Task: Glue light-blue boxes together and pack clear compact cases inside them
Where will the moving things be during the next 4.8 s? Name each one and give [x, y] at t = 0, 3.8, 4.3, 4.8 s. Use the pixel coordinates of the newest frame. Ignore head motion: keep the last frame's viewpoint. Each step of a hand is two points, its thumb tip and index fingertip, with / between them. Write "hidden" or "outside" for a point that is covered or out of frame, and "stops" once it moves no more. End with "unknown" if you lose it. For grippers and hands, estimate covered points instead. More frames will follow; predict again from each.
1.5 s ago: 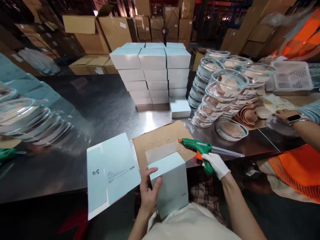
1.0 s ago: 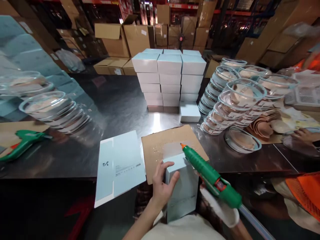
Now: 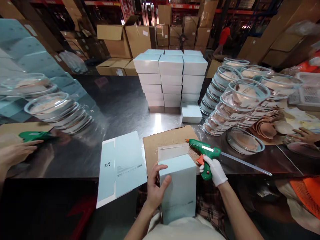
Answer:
light-blue box: [178, 187] [174, 155] [169, 157] [169, 156]
left hand: [167, 175]/[165, 169] [164, 187]/[153, 158] [159, 177]/[149, 160] [158, 167]/[147, 159]
right hand: [204, 155]/[202, 163] [197, 164]/[200, 136] [172, 153]/[181, 158] [181, 145]/[189, 135]

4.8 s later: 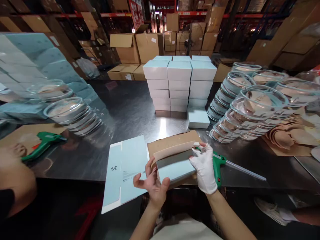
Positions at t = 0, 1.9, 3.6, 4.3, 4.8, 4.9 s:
green hot glue gun: [218, 164] hidden [210, 155] stops
light-blue box: [175, 165] [184, 190] [180, 182] [197, 111] [199, 112] [199, 112]
light-blue box: [125, 171] [125, 171] [125, 171] [125, 171] [130, 166] [122, 168]
left hand: [164, 177]/[152, 167] [177, 179]/[172, 174] [161, 160]/[163, 161] [179, 167]/[173, 156] [120, 161]/[105, 163] [115, 166]/[104, 167]

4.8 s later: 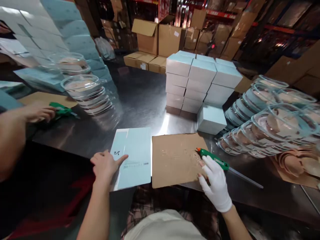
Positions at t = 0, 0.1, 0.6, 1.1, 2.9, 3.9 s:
green hot glue gun: [215, 160] [215, 160] [215, 160] [215, 160] [231, 168] [228, 190]
light-blue box: [132, 157] [124, 157] [141, 151] [171, 206] [183, 205] [186, 201]
left hand: [124, 150]/[109, 148] [118, 153]/[107, 152] [121, 166]/[115, 160] [164, 198]/[166, 189] [179, 187]/[177, 180] [181, 187]/[178, 179]
right hand: [202, 171]/[200, 159] [194, 179]/[192, 169] [192, 178]/[193, 166] [191, 205]/[192, 202] [228, 177]/[229, 180] [215, 193]/[215, 196]

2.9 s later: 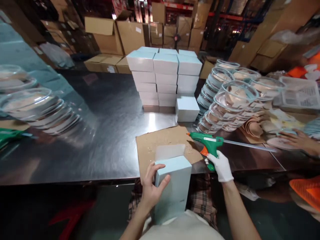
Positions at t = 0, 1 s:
green hot glue gun: [209, 143] [208, 161]
right hand: [206, 150]/[209, 153] [198, 167]/[199, 170]

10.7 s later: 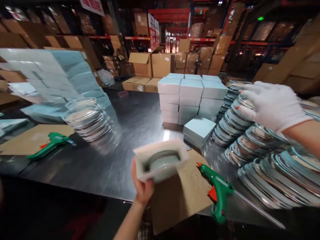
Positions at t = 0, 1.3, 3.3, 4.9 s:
green hot glue gun: [217, 187] [217, 187] hidden [211, 189]
light-blue box: [160, 162] [178, 191] [179, 220] [200, 126]
left hand: [149, 175]/[132, 157] [165, 206]/[164, 189] [168, 202]/[166, 192] [207, 106]/[200, 108]
right hand: [235, 106]/[239, 90] [205, 183]/[207, 171] unknown

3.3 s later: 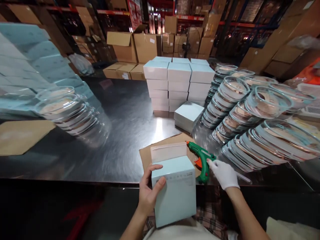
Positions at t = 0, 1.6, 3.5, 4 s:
light-blue box: [174, 189] [190, 110] stops
stack of clear compact cases: [247, 115] [247, 115] [260, 124] [261, 124]
left hand: [163, 175]/[161, 169] [196, 90]/[190, 93] unknown

